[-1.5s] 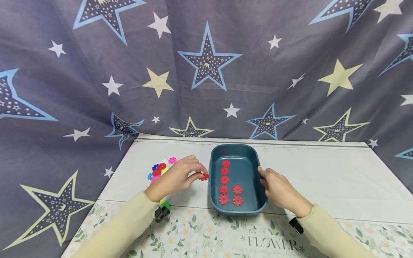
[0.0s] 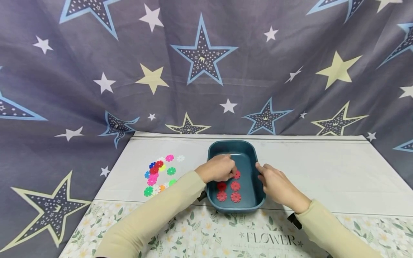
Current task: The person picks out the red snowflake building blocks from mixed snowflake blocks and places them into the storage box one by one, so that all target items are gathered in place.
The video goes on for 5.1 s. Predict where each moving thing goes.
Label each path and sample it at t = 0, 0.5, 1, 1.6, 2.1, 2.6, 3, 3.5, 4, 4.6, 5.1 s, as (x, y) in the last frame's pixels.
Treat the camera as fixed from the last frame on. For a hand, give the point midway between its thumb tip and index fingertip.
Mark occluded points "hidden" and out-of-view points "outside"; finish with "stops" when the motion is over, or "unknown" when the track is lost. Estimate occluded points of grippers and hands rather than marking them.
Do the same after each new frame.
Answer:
red snowflake block: (159, 164) (159, 164) (159, 164) (159, 164) (155, 166) (177, 162) (205, 158) (230, 166) (234, 167) stops
left hand: (226, 175) (208, 161) (167, 171) (155, 165) (155, 168) (175, 163) (201, 159) (229, 164) (230, 165) (229, 160) (196, 150)

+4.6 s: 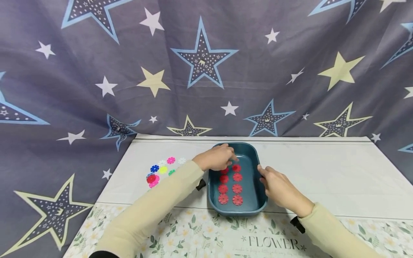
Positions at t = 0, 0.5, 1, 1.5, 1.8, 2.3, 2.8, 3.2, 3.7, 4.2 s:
red snowflake block: (151, 178) (151, 178) (150, 178) (150, 178) (149, 178) (157, 172) (182, 170) (198, 168) (227, 166) (234, 163)
left hand: (230, 162) (196, 152) (157, 168) (147, 179) (147, 179) (153, 170) (177, 170) (195, 168) (224, 164) (228, 161)

